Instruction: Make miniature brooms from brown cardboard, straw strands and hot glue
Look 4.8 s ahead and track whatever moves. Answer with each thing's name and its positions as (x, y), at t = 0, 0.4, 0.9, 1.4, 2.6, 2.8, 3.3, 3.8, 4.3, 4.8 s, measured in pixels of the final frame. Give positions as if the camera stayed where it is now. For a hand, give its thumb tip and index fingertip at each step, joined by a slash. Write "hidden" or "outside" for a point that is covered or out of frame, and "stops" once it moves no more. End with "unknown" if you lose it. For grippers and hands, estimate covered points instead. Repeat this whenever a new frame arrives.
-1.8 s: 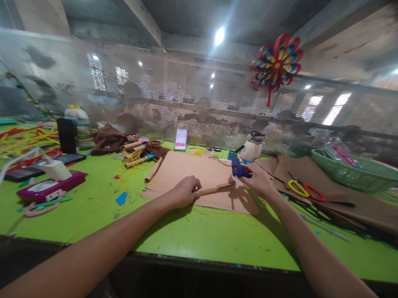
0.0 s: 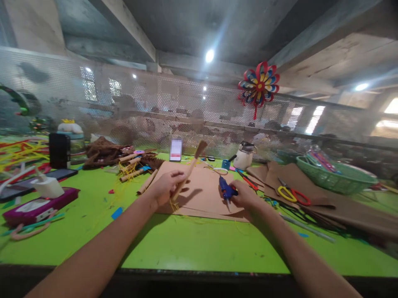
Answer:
miniature broom with cardboard handle and yellow string: (188, 172) (174, 163) (181, 165) (194, 175) (192, 177) (193, 177) (190, 174) (189, 169) (186, 164) (182, 170)
blue hot glue gun: (226, 190) (221, 179) (209, 176) (212, 178) stops
left hand: (188, 177)/(187, 176) (172, 163)/(175, 164) (180, 168)/(183, 168) (196, 180)/(198, 176) (194, 179)/(196, 179) (194, 180)/(195, 180) (193, 176)/(195, 176) (189, 171)/(195, 172) (189, 170)/(195, 170) (187, 169)/(187, 172)
right hand: (233, 195)/(229, 190) (225, 185)/(223, 180) (216, 178)/(213, 175) (196, 184)/(197, 187) (203, 186)/(201, 178) (208, 176)/(210, 189) (203, 181)/(203, 189) (190, 193)/(189, 202) (195, 188)/(189, 198) (186, 209)/(184, 209)

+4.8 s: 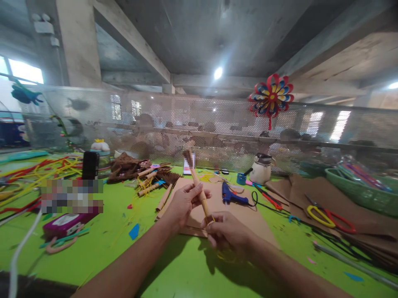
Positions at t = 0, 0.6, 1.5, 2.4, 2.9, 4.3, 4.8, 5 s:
miniature broom with cardboard handle and yellow string: (198, 186) (188, 184) (206, 187) (198, 187) (194, 186) (202, 191) (201, 193) (200, 194)
left hand: (203, 185)/(203, 188) (192, 182)/(195, 187) (213, 192)/(210, 191) (201, 187)/(203, 189) (199, 184)/(199, 188) (206, 192)/(206, 192) (206, 193)/(205, 195) (205, 192)/(204, 194)
right hand: (204, 230)/(202, 230) (234, 243)/(234, 254) (214, 212)/(211, 217) (217, 212)/(217, 218) (208, 220)/(209, 230) (206, 239)/(206, 246) (208, 247)/(212, 253) (207, 250)/(211, 254)

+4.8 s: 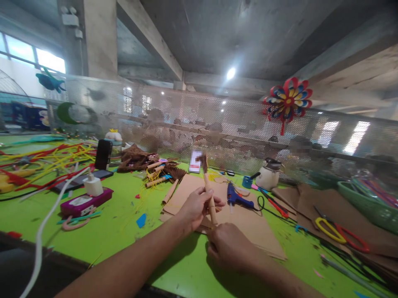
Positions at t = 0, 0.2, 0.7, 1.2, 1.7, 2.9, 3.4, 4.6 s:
miniature broom with cardboard handle and yellow string: (209, 190) (207, 191) (210, 191) (226, 190) (226, 201) (232, 200) (232, 200) (218, 205)
left hand: (214, 191)/(213, 193) (213, 190)/(212, 192) (218, 191)/(215, 195) (227, 203)/(225, 202) (227, 208)/(227, 211) (232, 209)/(226, 214) (228, 210)/(221, 213) (214, 210)/(217, 214)
right hand: (212, 244)/(216, 251) (211, 247)/(215, 251) (232, 198)/(230, 201) (228, 184)/(228, 184) (234, 180)/(232, 184) (254, 170)/(250, 171) (262, 179)/(264, 181) (251, 197)/(245, 186)

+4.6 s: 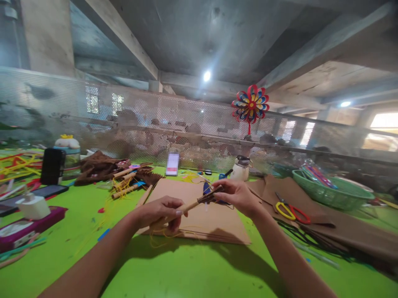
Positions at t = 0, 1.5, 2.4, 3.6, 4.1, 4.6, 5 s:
miniature broom with cardboard handle and yellow string: (187, 209) (173, 227) (170, 226) (172, 226) (158, 219) (154, 221) (152, 223)
blue hot glue gun: (208, 189) (208, 189) (208, 189) (208, 189) (208, 194) (213, 189) (216, 195)
left hand: (183, 215)/(187, 218) (201, 228)/(201, 225) (201, 220)/(202, 227) (200, 222)/(202, 229) (193, 208)/(194, 214) (187, 203)/(187, 208) (185, 204)/(184, 209)
right hand: (216, 196)/(212, 187) (204, 213)/(207, 219) (201, 214)/(203, 223) (210, 221)/(206, 222) (218, 199)/(214, 194) (215, 194)/(216, 194) (222, 200)/(221, 212)

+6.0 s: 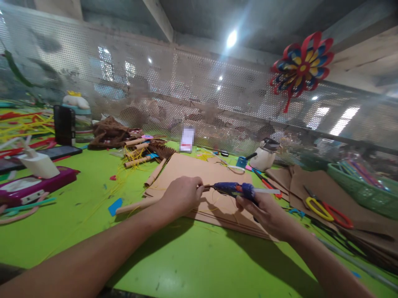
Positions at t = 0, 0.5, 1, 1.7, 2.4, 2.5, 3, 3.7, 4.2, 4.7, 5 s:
miniature broom with cardboard handle and yellow string: (163, 199) (163, 199) (163, 199) (162, 200) (163, 201) (163, 201) (163, 201) (164, 202) (165, 199) (173, 199) (183, 202)
blue hot glue gun: (237, 190) (237, 190) (238, 190) (236, 190) (234, 191) (235, 191) (235, 191) (242, 183) (231, 174) stops
left hand: (203, 187)/(201, 190) (203, 187)/(201, 189) (205, 186)/(201, 190) (202, 187)/(201, 190) (203, 187)/(202, 190) (203, 186)/(202, 190) (202, 185)/(201, 190) (204, 185)/(201, 189) (205, 184)/(203, 189) (210, 186)/(210, 190) (221, 199)/(219, 204)
right hand: (239, 198)/(241, 211) (238, 198)/(241, 211) (239, 199)/(242, 211) (238, 199)/(240, 211) (236, 201)/(238, 212) (237, 200)/(240, 211) (237, 200)/(239, 211) (240, 191)/(239, 195) (235, 181)/(232, 176) (226, 195)/(220, 175) (224, 205)/(219, 194)

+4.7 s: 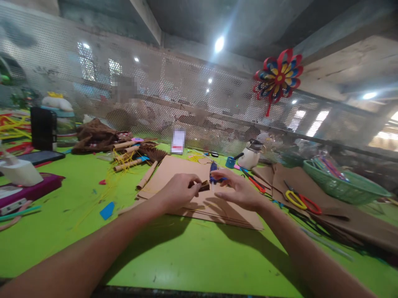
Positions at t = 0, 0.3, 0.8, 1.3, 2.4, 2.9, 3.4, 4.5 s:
miniature broom with cardboard handle and yellow string: (167, 199) (177, 201) (179, 199) (180, 198) (178, 198) (181, 198) (179, 188) (198, 179)
left hand: (202, 185)/(202, 190) (211, 196)/(210, 202) (211, 200)/(213, 201) (214, 198)/(216, 198) (215, 196)/(215, 199) (211, 193)/(209, 201) (210, 164)/(212, 166) (201, 168)/(206, 167)
right hand: (216, 193)/(211, 174) (215, 201)/(210, 192) (219, 199)/(215, 194) (219, 195)/(219, 194) (218, 196)/(216, 193) (228, 178)/(223, 182) (206, 202)/(200, 180) (193, 200)/(195, 213)

